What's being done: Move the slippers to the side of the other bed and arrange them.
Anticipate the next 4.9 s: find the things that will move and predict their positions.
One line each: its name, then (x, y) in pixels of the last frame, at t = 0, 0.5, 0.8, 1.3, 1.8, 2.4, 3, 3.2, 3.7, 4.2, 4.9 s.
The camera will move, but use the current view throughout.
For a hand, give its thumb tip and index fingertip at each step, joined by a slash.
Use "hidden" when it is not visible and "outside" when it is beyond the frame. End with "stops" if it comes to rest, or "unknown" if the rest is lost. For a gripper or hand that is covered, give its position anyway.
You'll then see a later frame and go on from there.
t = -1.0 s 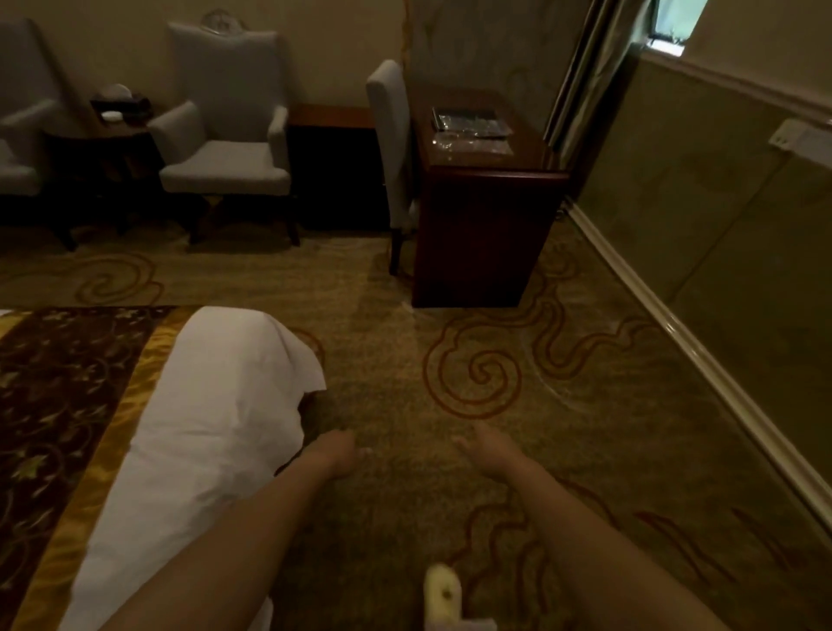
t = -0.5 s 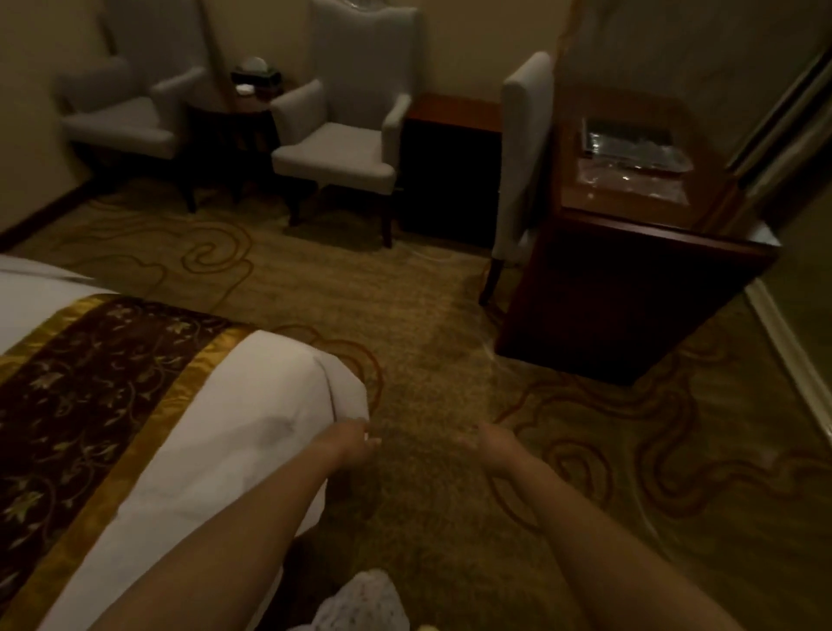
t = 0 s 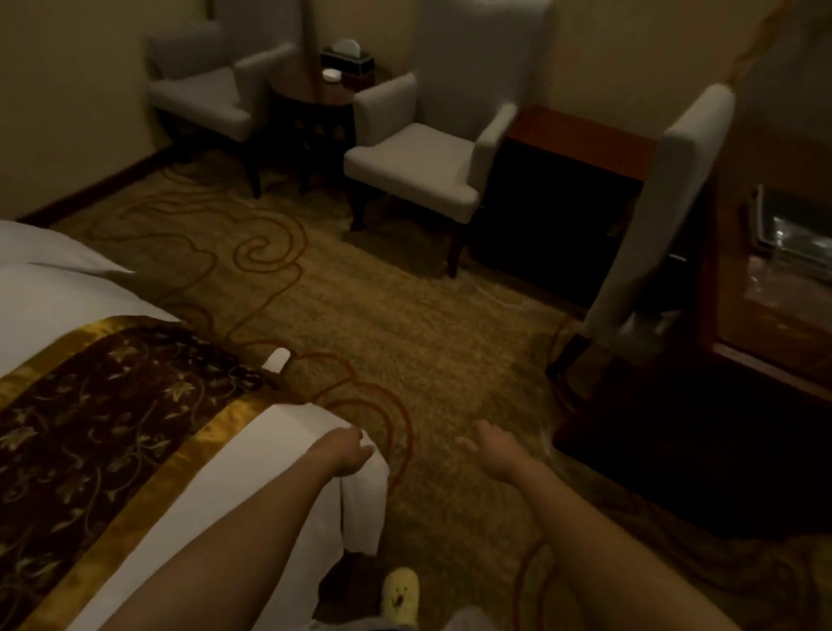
white hotel slipper: (274, 363) (274, 363) (274, 363) (274, 363) (274, 363) (274, 363) (262, 379) (259, 380) (236, 374) stops
white hotel slipper: hidden hidden hidden hidden hidden hidden (282, 368) (276, 373) (268, 382) (265, 385) (277, 390)
left hand: (374, 440)/(359, 427) (343, 301)/(333, 314) (296, 272)/(290, 286) (221, 252)/(215, 269) (211, 261)/(212, 278) (268, 334)/(272, 342) (267, 382)/(270, 394) (264, 383)/(270, 395) (271, 390)/(271, 398) (260, 396)/(258, 400) (288, 403)/(289, 409)
right hand: (457, 437)/(477, 426) (402, 272)/(413, 272) (339, 236)/(349, 236) (243, 218)/(249, 219) (199, 229)/(199, 236) (258, 330)/(251, 335) (262, 376)/(250, 381) (259, 375)/(248, 378) (236, 365)/(223, 365) (266, 377)/(257, 385) (258, 383)/(252, 390)

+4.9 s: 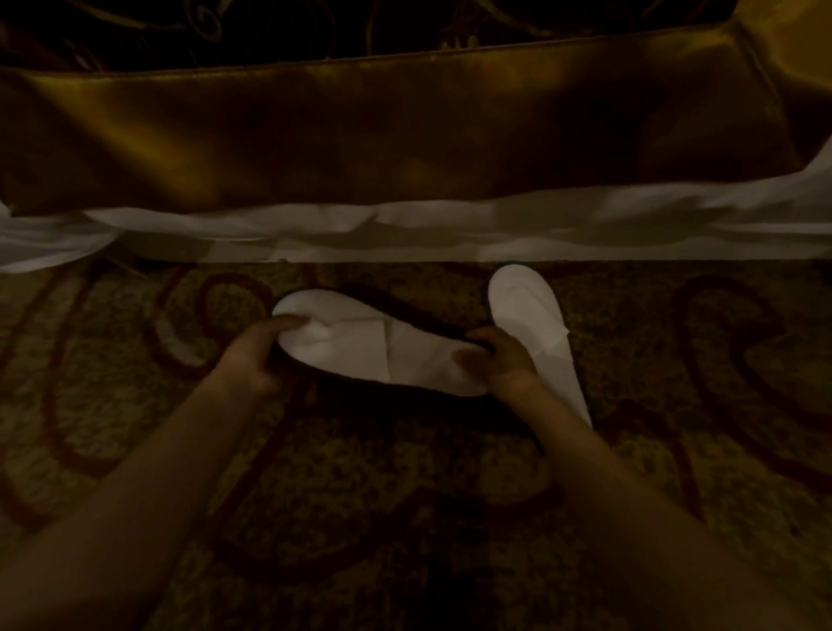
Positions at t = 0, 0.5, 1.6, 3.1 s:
white hotel slipper: (541, 349) (541, 349) (543, 349) (501, 371)
white hotel slipper: (382, 349) (382, 348) (389, 366) (390, 367)
left hand: (309, 317)/(320, 325) (340, 415)/(327, 396) (432, 366)/(422, 343) (483, 416)/(471, 375)
right hand: (454, 347)/(462, 336) (409, 298)/(461, 277) (507, 362)/(568, 332) (517, 368)/(529, 338)

